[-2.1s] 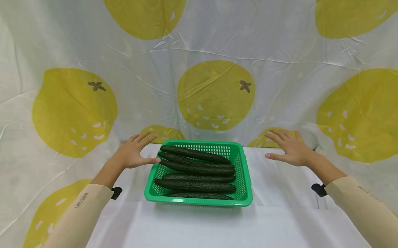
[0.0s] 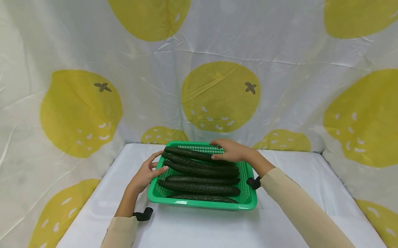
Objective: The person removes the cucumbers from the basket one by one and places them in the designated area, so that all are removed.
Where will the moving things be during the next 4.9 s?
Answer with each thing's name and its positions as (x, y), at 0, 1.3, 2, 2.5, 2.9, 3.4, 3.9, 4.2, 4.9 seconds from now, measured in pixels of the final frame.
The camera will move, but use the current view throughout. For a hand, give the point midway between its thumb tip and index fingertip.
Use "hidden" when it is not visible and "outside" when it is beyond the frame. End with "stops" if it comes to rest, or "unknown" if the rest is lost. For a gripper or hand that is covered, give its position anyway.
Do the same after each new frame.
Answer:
dark green cucumber: (200, 156) (199, 155) (200, 152) (204, 146) (210, 143) (238, 146) (261, 146) (275, 150) (286, 160)
right hand: (207, 150) (194, 156) (196, 152) (200, 145) (208, 143) (234, 147) (258, 148) (271, 150) (281, 161)

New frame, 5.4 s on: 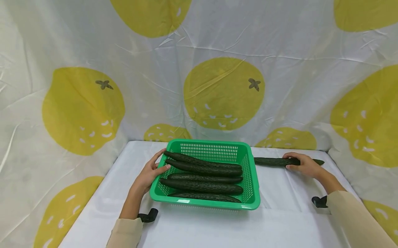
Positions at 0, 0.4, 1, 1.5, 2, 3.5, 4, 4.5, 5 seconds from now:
dark green cucumber: (203, 163) (203, 163) (203, 163) (203, 163) (203, 163) (203, 163) (202, 163) (201, 163) (201, 151)
right hand: (281, 163) (280, 162) (276, 150) (253, 142) (226, 138) (201, 159) (202, 164) (198, 164) (200, 153)

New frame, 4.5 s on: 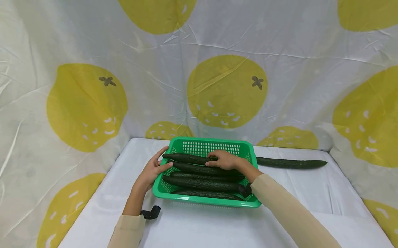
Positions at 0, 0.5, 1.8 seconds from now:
dark green cucumber: (203, 161) (204, 149) (230, 143)
right hand: (201, 162) (203, 151) (233, 145)

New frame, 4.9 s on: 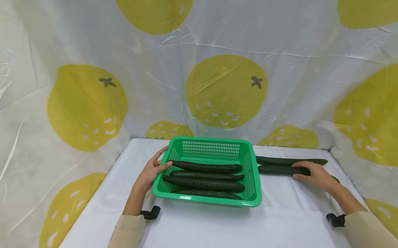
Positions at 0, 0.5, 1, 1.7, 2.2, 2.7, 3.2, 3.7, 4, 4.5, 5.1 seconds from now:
dark green cucumber: (206, 168) (206, 168) (206, 168) (206, 168) (206, 168) (206, 168) (206, 168) (205, 168) (205, 168) (203, 157) (200, 150)
right hand: (289, 172) (287, 157) (266, 143) (237, 138) (216, 143) (205, 152) (201, 162) (203, 169) (203, 169) (203, 159) (202, 152)

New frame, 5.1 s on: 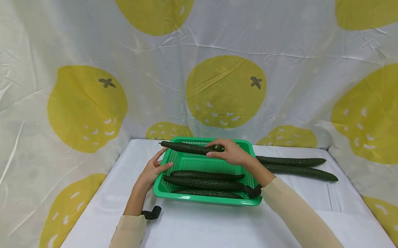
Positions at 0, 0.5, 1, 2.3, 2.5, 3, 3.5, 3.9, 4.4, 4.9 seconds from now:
dark green cucumber: (201, 150) (217, 148) (242, 146) (299, 169) (298, 172) (299, 177) (298, 178) stops
right hand: (203, 152) (220, 151) (246, 149) (299, 171) (297, 174) (294, 178) (292, 178) (286, 163) (263, 147) (245, 139)

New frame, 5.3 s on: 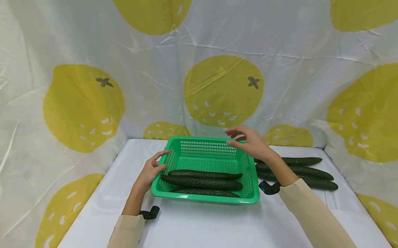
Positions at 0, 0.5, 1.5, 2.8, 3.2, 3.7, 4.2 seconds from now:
dark green cucumber: (205, 174) (205, 174) (205, 174) (205, 173) (205, 170) (207, 163) (216, 157)
right hand: (223, 138) (204, 146) (196, 171) (199, 175) (198, 171) (200, 163) (210, 158)

